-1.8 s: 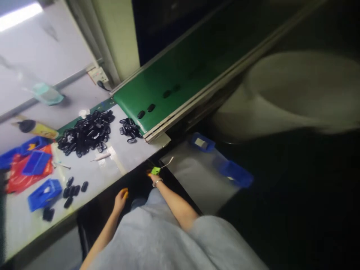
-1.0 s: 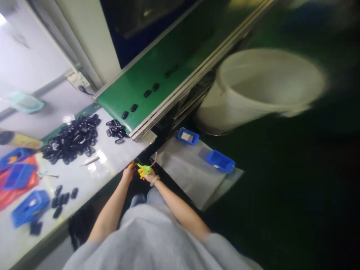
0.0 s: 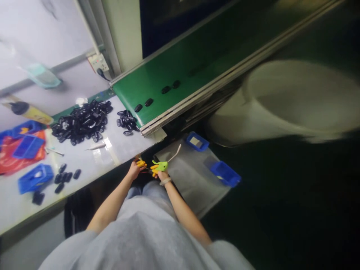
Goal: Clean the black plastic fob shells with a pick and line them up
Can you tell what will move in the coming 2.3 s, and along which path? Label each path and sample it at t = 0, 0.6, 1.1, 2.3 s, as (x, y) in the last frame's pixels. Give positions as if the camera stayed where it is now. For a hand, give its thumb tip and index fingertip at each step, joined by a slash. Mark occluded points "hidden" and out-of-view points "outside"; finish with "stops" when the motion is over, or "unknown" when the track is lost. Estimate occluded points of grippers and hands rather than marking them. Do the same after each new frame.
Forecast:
green air blow gun with red hose: (161, 166) (169, 176) (157, 160) (111, 140)
left hand: (145, 163)/(142, 158) (144, 167)/(144, 165) (146, 181)/(146, 184) (114, 180)/(116, 177)
right hand: (152, 167)/(152, 168) (158, 179)/(157, 178) (146, 167)/(145, 166) (108, 151)/(112, 148)

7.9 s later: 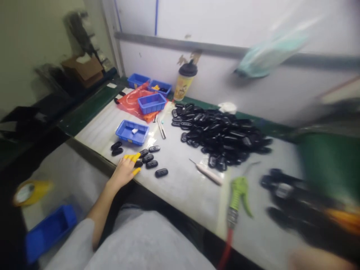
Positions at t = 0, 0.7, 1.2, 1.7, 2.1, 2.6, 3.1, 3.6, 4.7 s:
black plastic fob shell: (138, 164) (135, 161) (136, 161) (133, 159) (132, 161) (130, 163) hidden hidden hidden
black plastic fob shell: (161, 173) (162, 172) (165, 168) (169, 168) (171, 164) hidden hidden hidden hidden
black plastic fob shell: (143, 153) (143, 153) (143, 153) (143, 153) (145, 151) (138, 154) (165, 168) outside hidden
black plastic fob shell: (152, 164) (152, 164) (152, 164) (152, 164) (152, 164) (154, 166) (199, 188) outside outside
left hand: (139, 167)/(140, 155) (132, 158)/(135, 155) (137, 159)/(135, 151) (141, 159)/(140, 156) (145, 157)/(150, 150) (136, 154)/(138, 147) (165, 171)/(168, 157) outside outside

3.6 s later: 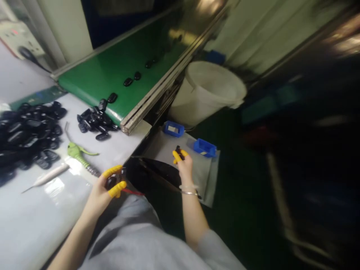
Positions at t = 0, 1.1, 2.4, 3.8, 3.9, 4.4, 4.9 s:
black plastic fob shell: (179, 152) (202, 184) (199, 185) (189, 181) (190, 181) (186, 176) (199, 188)
left hand: (125, 182)/(121, 167) (177, 168)/(183, 166) (168, 171)/(171, 166) (172, 172)/(170, 168) (174, 172)/(173, 168) (172, 166)/(171, 163) (174, 177)/(174, 173)
right hand: (173, 150)/(174, 149) (200, 184)/(202, 183) (202, 180)/(203, 180) (189, 182)/(189, 181) (190, 179)/(190, 178) (184, 175)/(184, 172) (182, 177)/(184, 171)

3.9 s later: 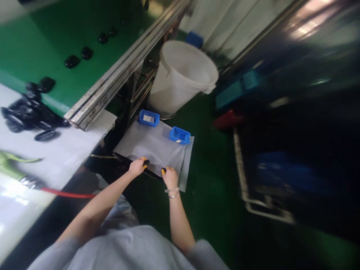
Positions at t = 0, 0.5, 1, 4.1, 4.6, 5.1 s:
black plastic fob shell: (164, 171) (160, 167) (171, 178) stops
left hand: (146, 166)/(146, 160) (145, 159)/(144, 156) (147, 170)/(148, 166) (127, 178)/(132, 169) outside outside
right hand: (163, 170)/(164, 168) (158, 166)/(158, 163) (156, 168)/(158, 162) unknown

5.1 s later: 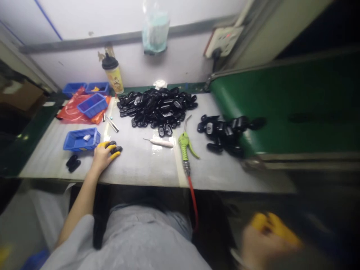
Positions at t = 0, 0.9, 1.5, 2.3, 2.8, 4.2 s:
black plastic fob shell: (116, 149) (209, 196) outside (259, 248) (253, 246) (245, 237)
black plastic fob shell: (111, 144) (197, 183) outside (251, 235) (249, 233) (245, 231)
left hand: (119, 152)/(116, 147) (200, 178)/(214, 189) outside/(274, 269) (255, 237)/(250, 226) (245, 237)/(252, 228) (255, 250)/(248, 239)
right hand: (258, 213)/(268, 210) (219, 186)/(205, 179) outside (259, 251)/(264, 252) (251, 246)/(258, 246) (244, 243)/(248, 244)

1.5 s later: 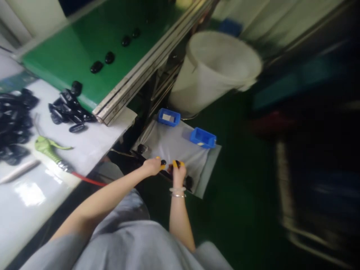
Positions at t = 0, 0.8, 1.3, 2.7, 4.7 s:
black plastic fob shell: (177, 164) (157, 157) (156, 158) (152, 159) hidden
black plastic fob shell: (163, 162) (151, 155) (151, 155) (145, 158) hidden
left hand: (164, 167)/(159, 163) (152, 155)/(149, 151) (150, 159)/(151, 150) (152, 163)/(150, 160) outside
right hand: (174, 159)/(174, 162) (157, 159)/(160, 156) (155, 160)/(158, 156) (153, 162)/(155, 160) outside

